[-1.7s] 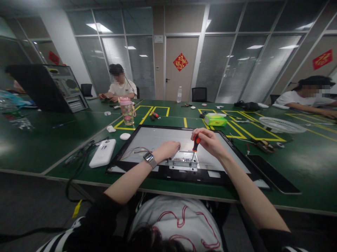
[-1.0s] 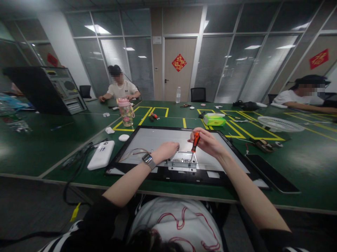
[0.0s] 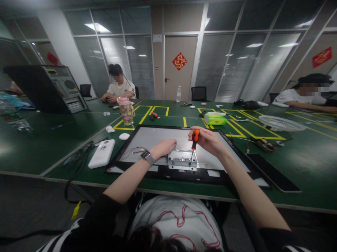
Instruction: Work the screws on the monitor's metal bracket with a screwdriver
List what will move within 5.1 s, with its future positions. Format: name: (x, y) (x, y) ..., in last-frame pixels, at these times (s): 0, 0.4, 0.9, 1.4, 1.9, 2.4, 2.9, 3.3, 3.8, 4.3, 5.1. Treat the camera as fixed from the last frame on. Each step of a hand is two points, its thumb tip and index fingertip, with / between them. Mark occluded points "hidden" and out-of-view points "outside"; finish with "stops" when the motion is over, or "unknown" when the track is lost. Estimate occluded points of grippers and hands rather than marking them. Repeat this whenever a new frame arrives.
right hand: (199, 131)/(191, 130) (199, 131)/(193, 129) (198, 132)/(191, 130) (199, 132)/(193, 132) (199, 132)/(194, 131) (200, 132)/(195, 133) (200, 133)/(197, 135) (200, 134)/(195, 135) (198, 131)/(190, 128) (194, 134)/(190, 128) (197, 133)/(196, 135)

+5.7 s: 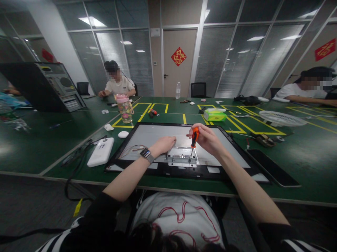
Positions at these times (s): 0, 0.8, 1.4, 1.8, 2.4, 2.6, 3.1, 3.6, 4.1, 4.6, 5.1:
right hand: (198, 128)/(192, 128) (200, 135)/(199, 136) (197, 134)/(197, 133) (197, 129)/(193, 128) (198, 128)/(193, 129) (198, 128)/(192, 127) (198, 129)/(194, 128) (198, 129)/(193, 128) (196, 134)/(193, 130) (198, 130)/(192, 129) (194, 134)/(194, 130)

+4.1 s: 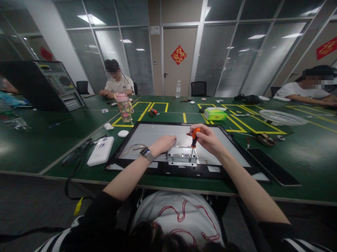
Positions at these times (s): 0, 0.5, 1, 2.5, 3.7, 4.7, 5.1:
right hand: (196, 133)/(193, 129) (198, 129)/(193, 128) (195, 134)/(194, 130) (200, 126)/(196, 130) (198, 130)/(193, 128) (198, 128)/(191, 128) (197, 134)/(194, 132)

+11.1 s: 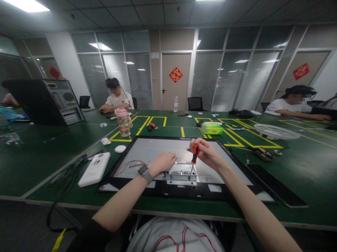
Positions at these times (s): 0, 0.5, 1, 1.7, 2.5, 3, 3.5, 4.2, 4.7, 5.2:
orange and black screwdriver: (194, 158) (193, 157) (192, 157) (193, 157) (193, 158) (191, 156) (190, 155) (185, 153) (182, 156) (178, 158)
right hand: (198, 146)/(196, 144) (197, 144)/(194, 142) (197, 144)/(192, 142) (197, 144)/(192, 142) (194, 146)/(191, 141) (195, 145)/(188, 139) (190, 148)/(185, 139) (190, 146)/(189, 137) (185, 151)/(183, 142) (182, 155)/(177, 144)

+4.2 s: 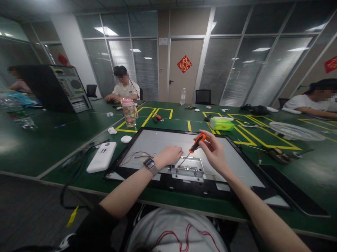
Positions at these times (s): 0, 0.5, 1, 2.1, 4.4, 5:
orange and black screwdriver: (193, 148) (190, 151) (185, 154) (186, 152) (185, 153) (181, 154)
right hand: (200, 142)/(199, 132) (194, 147)/(192, 136) (190, 151)/(186, 139) (193, 144)/(186, 135) (182, 141)/(185, 149) (178, 142)/(181, 148)

